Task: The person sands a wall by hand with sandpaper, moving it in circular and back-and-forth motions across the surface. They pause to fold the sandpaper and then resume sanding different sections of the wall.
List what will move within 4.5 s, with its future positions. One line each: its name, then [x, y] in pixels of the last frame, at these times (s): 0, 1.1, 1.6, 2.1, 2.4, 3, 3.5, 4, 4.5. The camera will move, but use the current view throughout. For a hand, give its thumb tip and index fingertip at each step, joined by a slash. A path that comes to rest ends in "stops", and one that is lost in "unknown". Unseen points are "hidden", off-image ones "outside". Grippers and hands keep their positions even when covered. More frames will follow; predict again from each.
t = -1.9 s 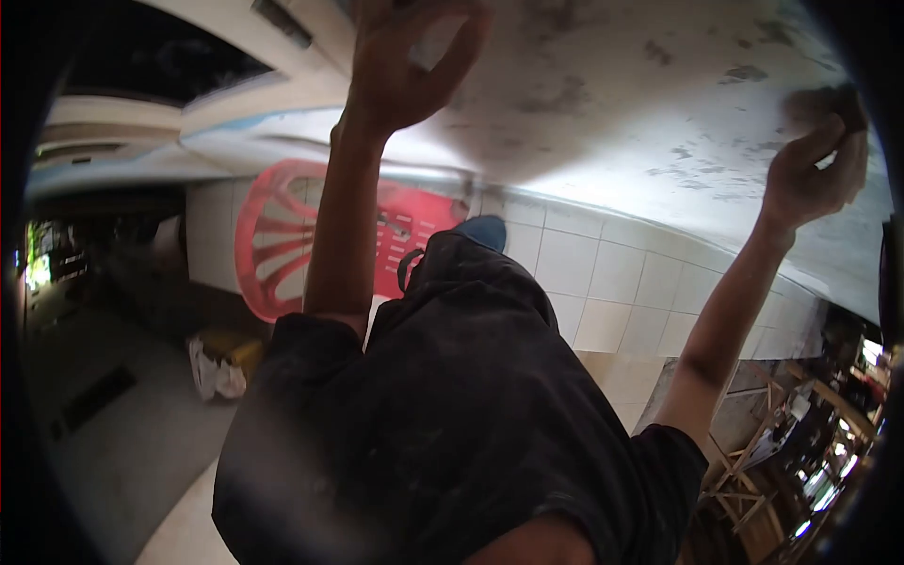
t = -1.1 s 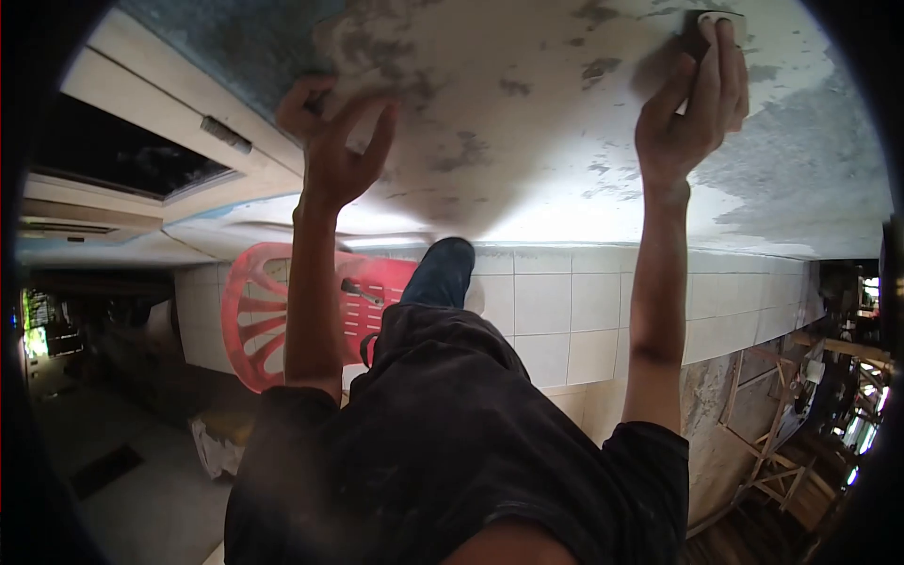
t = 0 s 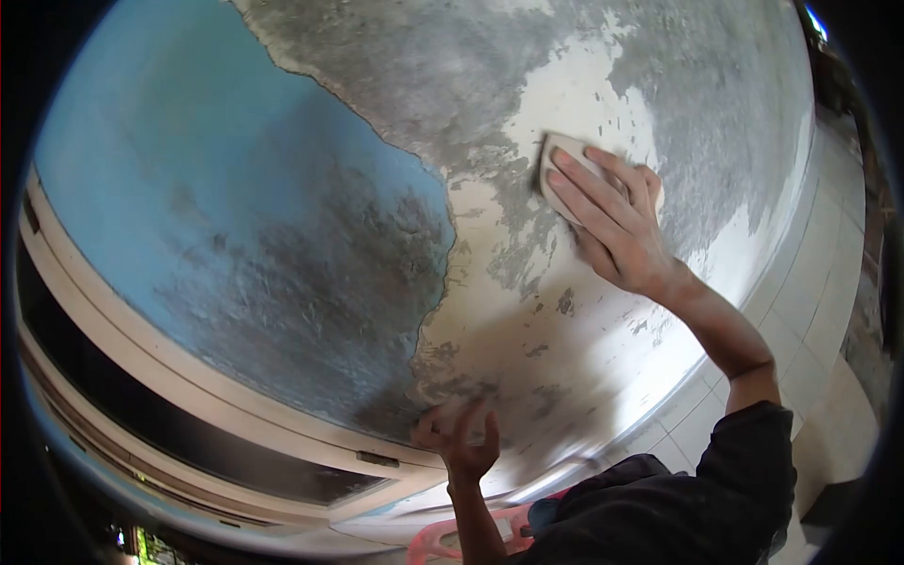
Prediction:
folded beige sandpaper sheet: [571, 175] [502, 219] [496, 192] [489, 169] [507, 186] [515, 181] [512, 192] [519, 177] [510, 168]
left hand: [490, 417]/[480, 405] [490, 435]/[485, 423] [487, 446]/[484, 441] [499, 390]/[497, 391] [502, 389]/[499, 392] [448, 432]/[444, 431] [417, 546]/[415, 538] [470, 518]/[478, 496] [470, 513]/[483, 480]
right hand: [585, 217]/[557, 181] [495, 298]/[487, 221] [486, 274]/[489, 182] [473, 254]/[472, 160] [478, 278]/[486, 181] [492, 268]/[499, 179] [488, 267]/[492, 185] [498, 265]/[507, 179] [491, 253]/[496, 172]

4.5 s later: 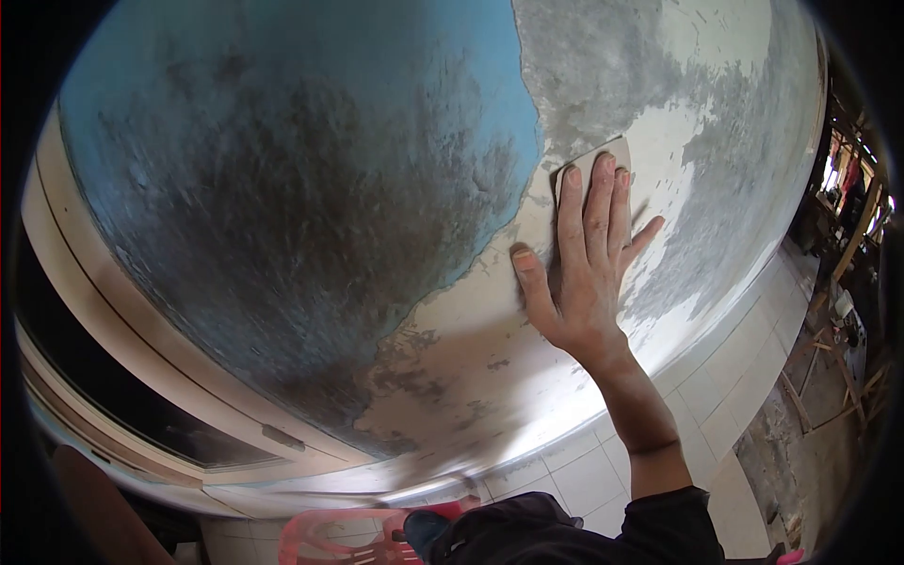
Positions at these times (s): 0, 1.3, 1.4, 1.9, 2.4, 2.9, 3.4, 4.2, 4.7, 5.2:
folded beige sandpaper sheet: [592, 178] [588, 183] [582, 216] [585, 243] [592, 187] [567, 215] [564, 214] [575, 183] [572, 175] [559, 216]
left hand: [471, 546]/[493, 509] [433, 434]/[421, 420] [448, 403]/[439, 391] [442, 401]/[440, 386] stops
right hand: [526, 250]/[576, 174] [530, 244]/[566, 172] [528, 271]/[554, 208] [544, 279]/[558, 224] [554, 235]/[579, 173] [553, 265]/[548, 218] [551, 263]/[545, 217] [551, 242]/[556, 178] [554, 236]/[563, 169] [545, 266]/[547, 213]

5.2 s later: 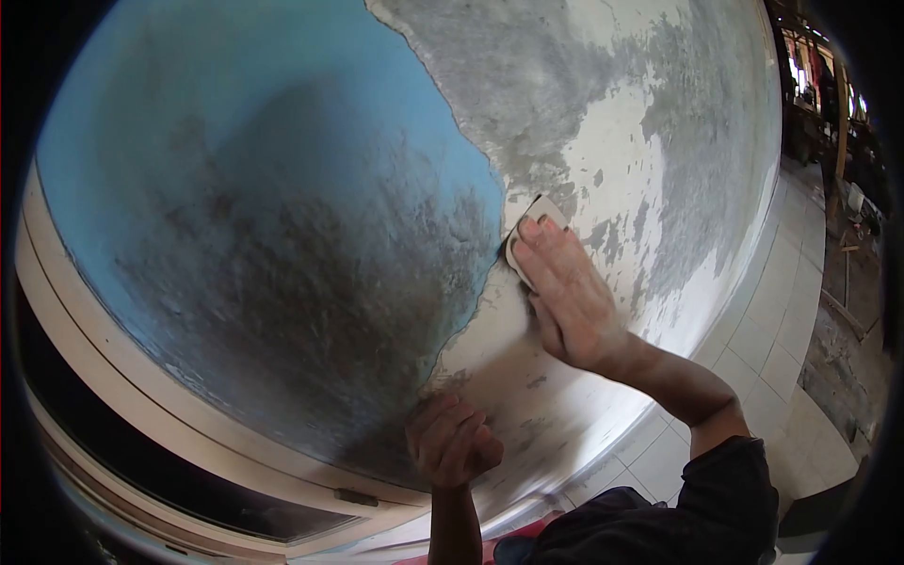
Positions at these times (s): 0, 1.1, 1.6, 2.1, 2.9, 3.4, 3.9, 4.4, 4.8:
folded beige sandpaper sheet: [538, 237] [544, 236] [547, 189] [564, 222] [549, 210] [557, 245] [556, 243] [550, 261] [552, 255]
right hand: [541, 285]/[524, 240] [545, 282]/[528, 233] [556, 251]/[538, 196] [576, 266]/[550, 220] [559, 260]/[529, 217] [564, 290]/[539, 248] [556, 286]/[538, 237] [519, 333]/[536, 255] [519, 324]/[532, 246]

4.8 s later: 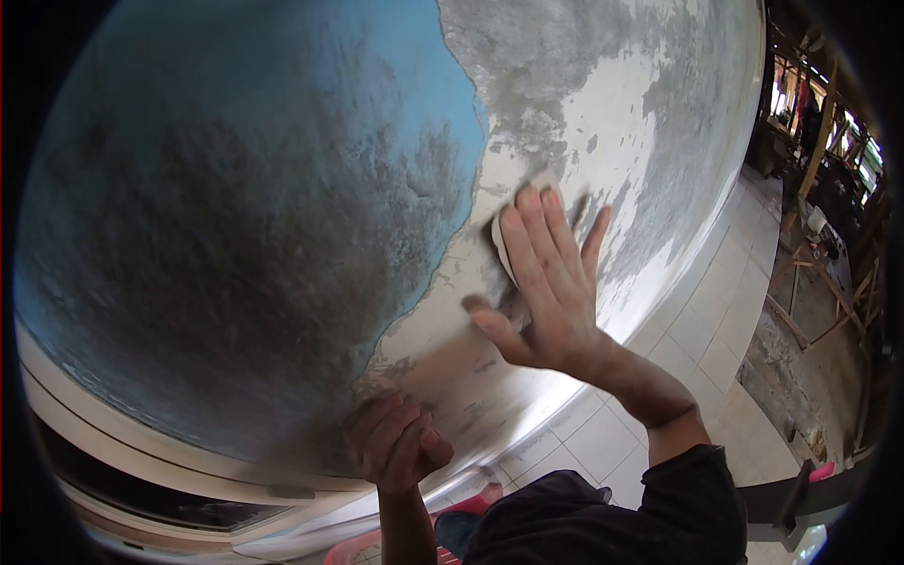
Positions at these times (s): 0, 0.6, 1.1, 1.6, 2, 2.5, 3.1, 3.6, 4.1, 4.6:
folded beige sandpaper sheet: [528, 226] [520, 229] [523, 198] [524, 223] [525, 233] [523, 210] [519, 227] [515, 241] [509, 208] [517, 200]
right hand: [477, 305]/[506, 213] [462, 330]/[506, 222] [467, 297]/[513, 189] [458, 333]/[515, 238] [466, 340]/[529, 243] [458, 335]/[487, 234] unknown

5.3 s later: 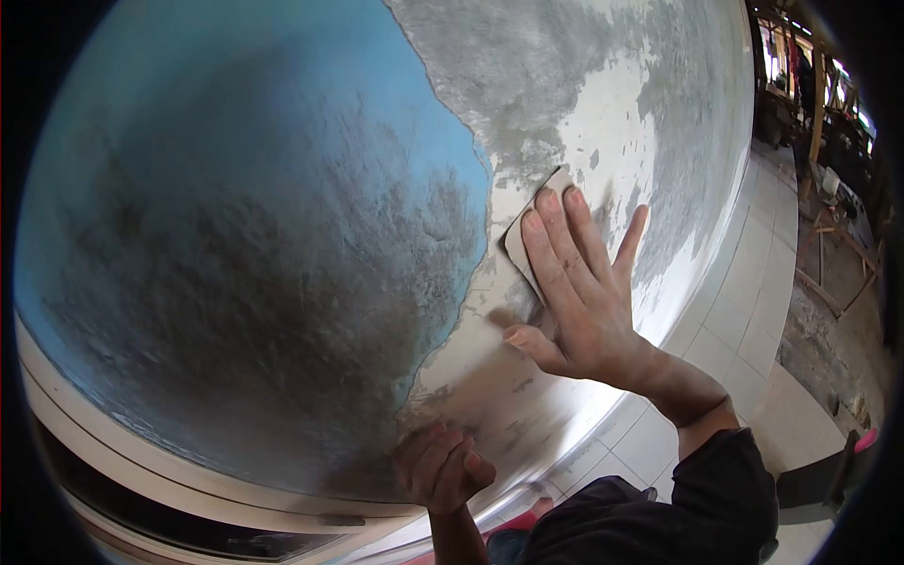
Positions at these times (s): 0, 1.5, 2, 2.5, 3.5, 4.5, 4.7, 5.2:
folded beige sandpaper sheet: [542, 229] [531, 192] [537, 213] [532, 208] [540, 215] [530, 232] [525, 210] [519, 204]
right hand: [502, 334]/[526, 220] [490, 306]/[516, 178] [490, 315]/[518, 195] [482, 324]/[513, 198] [490, 324]/[521, 198] [477, 347]/[510, 212] [466, 341]/[502, 194] [458, 329]/[508, 168]

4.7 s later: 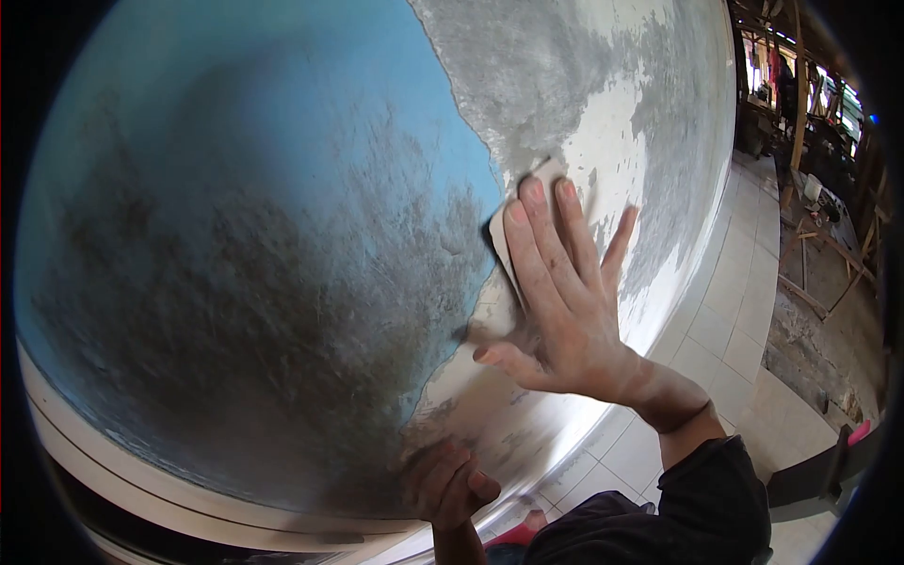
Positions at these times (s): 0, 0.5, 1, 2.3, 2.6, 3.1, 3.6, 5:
folded beige sandpaper sheet: [531, 226] [527, 220] [519, 275] [538, 250] [538, 236] [538, 246] [536, 193] [563, 465]
left hand: [472, 472]/[470, 466] [474, 473]/[471, 465] [476, 471]/[473, 464] [480, 457]/[476, 456] [478, 457]/[475, 456] [480, 459]/[475, 456] [481, 457]/[476, 454] [576, 477]/[556, 466]
right hand: [473, 353]/[510, 210] [467, 342]/[516, 185] [467, 397]/[497, 259] [499, 359]/[529, 218] [494, 346]/[527, 199] [493, 342]/[529, 203] [480, 322]/[533, 158] [576, 459]/[560, 462]

